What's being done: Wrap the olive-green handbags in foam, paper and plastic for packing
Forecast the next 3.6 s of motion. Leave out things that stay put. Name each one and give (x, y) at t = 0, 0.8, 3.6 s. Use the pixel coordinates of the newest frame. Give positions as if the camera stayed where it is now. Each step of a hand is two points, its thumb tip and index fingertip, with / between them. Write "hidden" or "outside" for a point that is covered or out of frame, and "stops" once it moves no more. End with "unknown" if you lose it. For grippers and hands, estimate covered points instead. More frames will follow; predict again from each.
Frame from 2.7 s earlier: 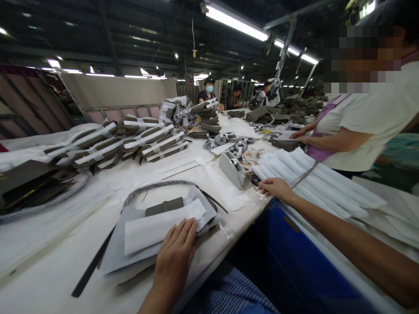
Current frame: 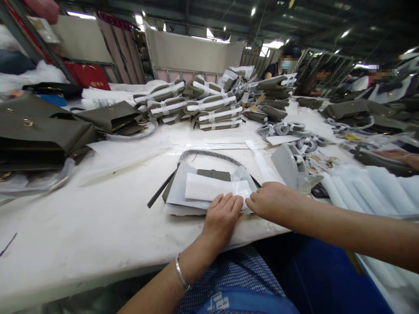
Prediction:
right hand: (255, 202)/(256, 207) (238, 194)/(242, 188) (313, 206)/(322, 188)

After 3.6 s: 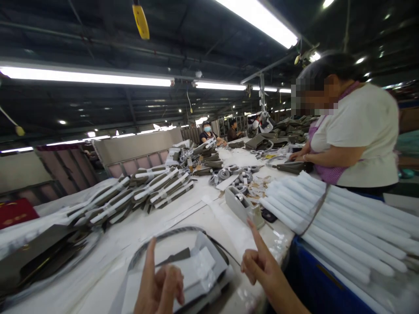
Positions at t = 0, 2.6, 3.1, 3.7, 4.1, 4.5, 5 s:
olive-green handbag with foam and paper wrapping: (180, 279) (174, 281) (175, 271) (173, 275) (173, 274) (170, 277) (157, 274)
right hand: (245, 249)/(251, 222) (216, 304)/(196, 272) (219, 255)/(210, 246) (196, 300)/(178, 273) (190, 282)/(173, 277) (200, 292)/(194, 284) (179, 290)/(183, 282)

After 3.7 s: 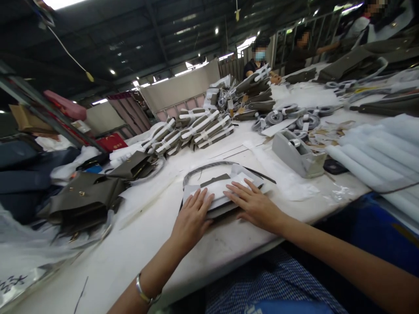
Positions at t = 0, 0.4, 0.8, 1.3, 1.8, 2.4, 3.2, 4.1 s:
olive-green handbag with foam and paper wrapping: (217, 194) (216, 193) (215, 194) (208, 191) (202, 187) (201, 187) (202, 189) (197, 178)
thin white paper strip: hidden hidden (273, 168) (273, 168) (273, 168) (283, 174) (260, 178) (236, 231)
left hand: (208, 218)/(213, 195) (207, 214)/(212, 201) (206, 216)/(213, 204) (214, 219)/(208, 201) (201, 212)/(197, 197) (200, 212)/(196, 198) (201, 212)/(197, 198) (192, 206)/(184, 191)
right hand: (237, 211)/(224, 192) (232, 200)/(219, 194) (242, 208)/(236, 202) (225, 202)/(228, 199) (272, 179)/(263, 170) (280, 169)/(279, 171) (266, 185)/(263, 185) (210, 220)/(200, 201)

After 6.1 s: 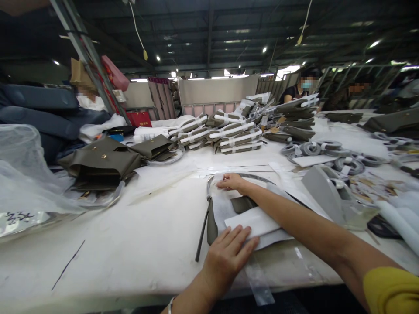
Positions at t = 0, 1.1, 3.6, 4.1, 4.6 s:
olive-green handbag with foam and paper wrapping: (249, 220) (255, 218) (269, 202) (269, 202) (255, 209)
thin white paper strip: (255, 270) (236, 221) hidden hidden (242, 224)
right hand: (215, 185)/(221, 185) (241, 213)/(229, 216) unknown

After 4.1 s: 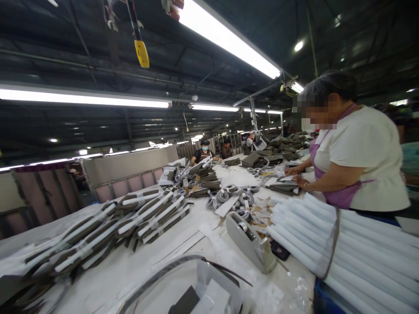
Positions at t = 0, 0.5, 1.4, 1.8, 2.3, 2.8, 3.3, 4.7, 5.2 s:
olive-green handbag with foam and paper wrapping: (200, 303) outside outside outside outside outside outside outside outside

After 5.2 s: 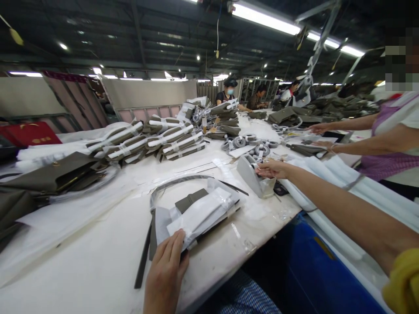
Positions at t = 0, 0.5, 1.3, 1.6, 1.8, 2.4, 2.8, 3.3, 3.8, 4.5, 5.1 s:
left hand: (181, 249)/(184, 231) (183, 250)/(184, 232) (183, 250)/(183, 233) (182, 253)/(184, 232) (183, 260)/(181, 226) (194, 261)/(180, 225) (190, 252)/(180, 225) stops
right hand: (255, 161)/(256, 165) (285, 183)/(283, 186) (291, 197)/(287, 196) (269, 219)/(266, 217) (233, 241)/(237, 240) (197, 247)/(201, 247) (200, 240)/(201, 244) (199, 238)/(199, 242) (185, 225)/(186, 229) (174, 229)/(176, 219) (178, 227)/(166, 205)

